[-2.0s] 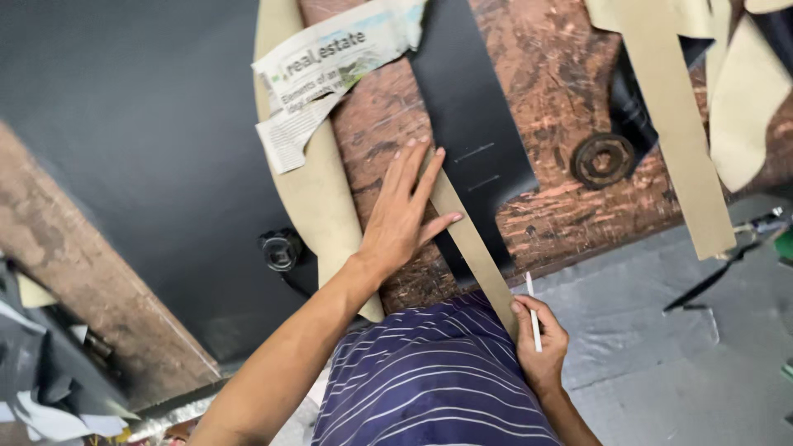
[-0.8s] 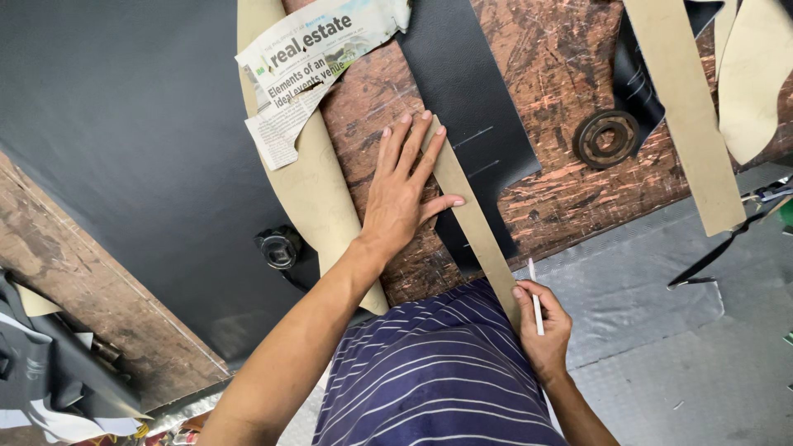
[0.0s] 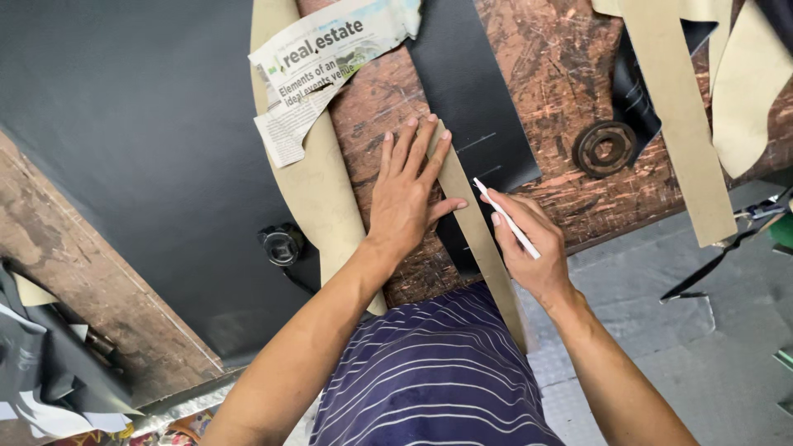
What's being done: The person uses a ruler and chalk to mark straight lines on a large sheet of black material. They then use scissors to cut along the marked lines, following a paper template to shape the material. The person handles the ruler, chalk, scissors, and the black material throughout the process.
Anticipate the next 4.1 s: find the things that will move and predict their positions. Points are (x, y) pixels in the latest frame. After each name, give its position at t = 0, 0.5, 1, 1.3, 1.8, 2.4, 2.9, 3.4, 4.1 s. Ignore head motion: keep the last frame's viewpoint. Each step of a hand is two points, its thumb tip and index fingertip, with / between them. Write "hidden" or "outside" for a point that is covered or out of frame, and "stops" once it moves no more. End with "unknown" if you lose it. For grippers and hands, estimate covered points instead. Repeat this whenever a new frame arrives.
short tan cardboard strip: (478, 235) (480, 243) (492, 249) (503, 240) (512, 234) (509, 232) (504, 226) stops
white chalk pencil: (507, 218) (484, 188) (563, 310) (558, 309) (559, 303) (557, 304) (563, 305) stops
left hand: (463, 209)/(448, 133) (460, 207)/(445, 133) (447, 174)/(455, 128) (429, 164)/(459, 118) (461, 155)/(473, 105) (459, 153)/(474, 106) (455, 145)/(473, 106) stops
right hand: (497, 214)/(491, 187) (474, 190)/(468, 165) (546, 304)/(542, 294) stops

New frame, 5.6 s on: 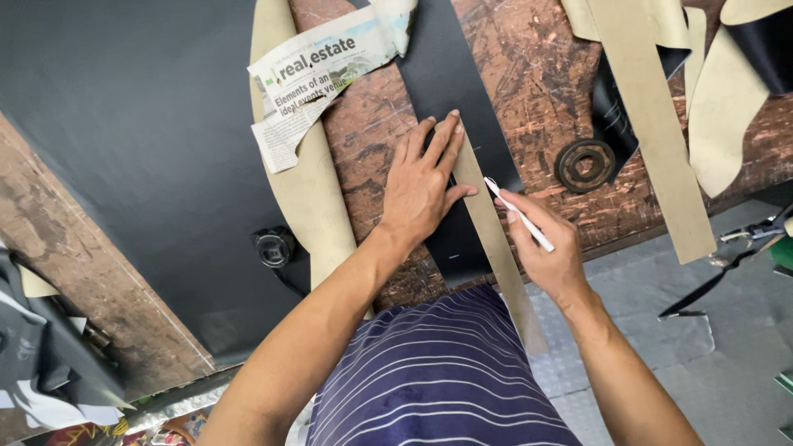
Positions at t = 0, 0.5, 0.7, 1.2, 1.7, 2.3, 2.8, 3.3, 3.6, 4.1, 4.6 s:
short tan cardboard strip: (496, 237) (498, 249) (487, 257) (660, 162) (677, 60) (654, 149) stops
white chalk pencil: (519, 216) (550, 242) (569, 307) (715, 278) outside (522, 255) (495, 267) (477, 286) (493, 277) (493, 246) (459, 244)
left hand: (472, 196)/(458, 127) (473, 197)/(458, 126) (474, 194)/(455, 128) (389, 182)/(369, 146) (456, 272)/(425, 228) (459, 273)/(425, 221) (462, 273)/(424, 217) (460, 271)/(424, 217) (463, 272)/(425, 216) (465, 275)/(422, 214) (460, 270)/(423, 211)
right hand: (511, 213)/(504, 189) (545, 245)/(544, 218) (545, 306)/(551, 291) (685, 265)/(692, 266) (789, 143)/outside (490, 257)/(476, 241) (465, 276)/(457, 267) (462, 292)/(453, 287) (475, 285)/(467, 278) (475, 255)/(464, 246) (441, 247)/(427, 239)

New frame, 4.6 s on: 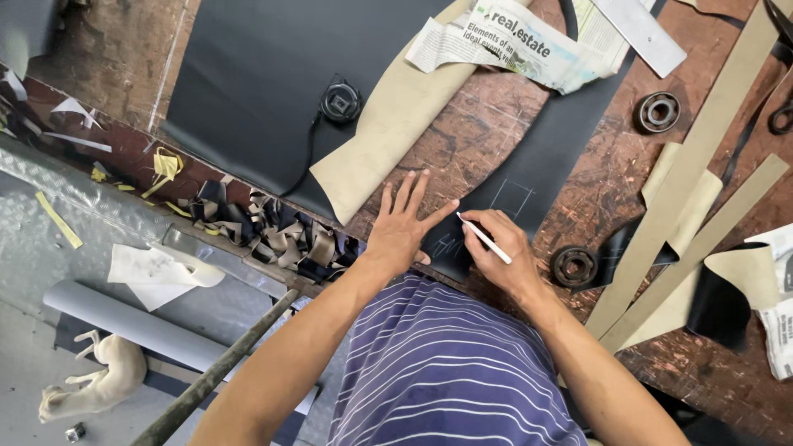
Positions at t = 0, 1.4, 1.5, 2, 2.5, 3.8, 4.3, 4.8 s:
white chalk pencil: (483, 238) (509, 234) (505, 240) (680, 77) (692, 35) outside (577, 350) outside
cut black leather piece with beige backing: (548, 149) (548, 149) (548, 149) (548, 149) (548, 149) (548, 149) (548, 149) (595, 139)
newspaper template printed real estate: (520, 47) (520, 47) (520, 47) (520, 47) (520, 47) (538, 119) (518, 289) (616, 381)
short wide metal ruler: (638, 30) (638, 30) (638, 30) (646, 21) outside outside outside outside
left hand: (425, 262)/(459, 200) (428, 258)/(459, 192) (426, 257)/(457, 194) (378, 188)/(347, 150) (396, 232)/(380, 201) (540, 162)/(545, 108) (513, 277)/(529, 245) (452, 263)/(483, 255)
right hand: (467, 229)/(465, 215) (488, 225)/(486, 219) (483, 246)/(485, 241) (648, 74)/(668, 51) (640, 57)/(671, 27) (792, 176)/outside (550, 341)/(567, 312) (649, 425)/(666, 422)

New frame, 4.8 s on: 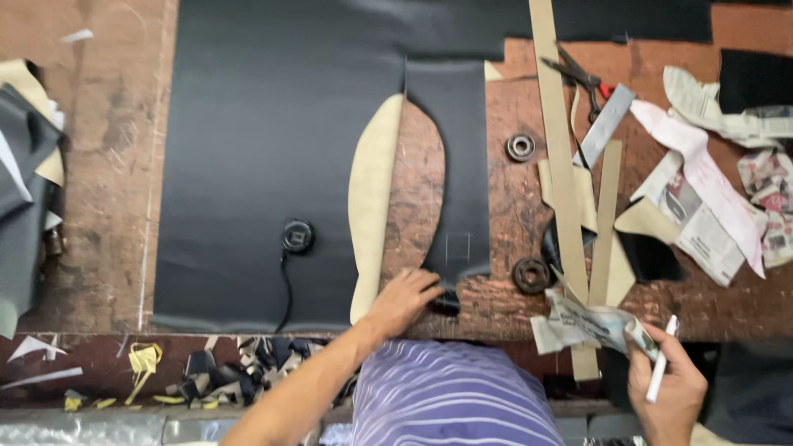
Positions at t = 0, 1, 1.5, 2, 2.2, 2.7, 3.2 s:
white chalk pencil: (662, 359) hidden hidden (616, 232) (629, 211) (494, 212) (492, 226)
cut black leather piece with beige backing: (467, 186) (465, 180) (409, 111) outside (387, 56) (357, 138) (211, 106)
newspaper template printed real estate: (592, 326) hidden hidden (564, 253) (546, 221) (396, 226) (442, 255)
left hand: (425, 311)/(442, 290) (446, 149)/(451, 131) unknown

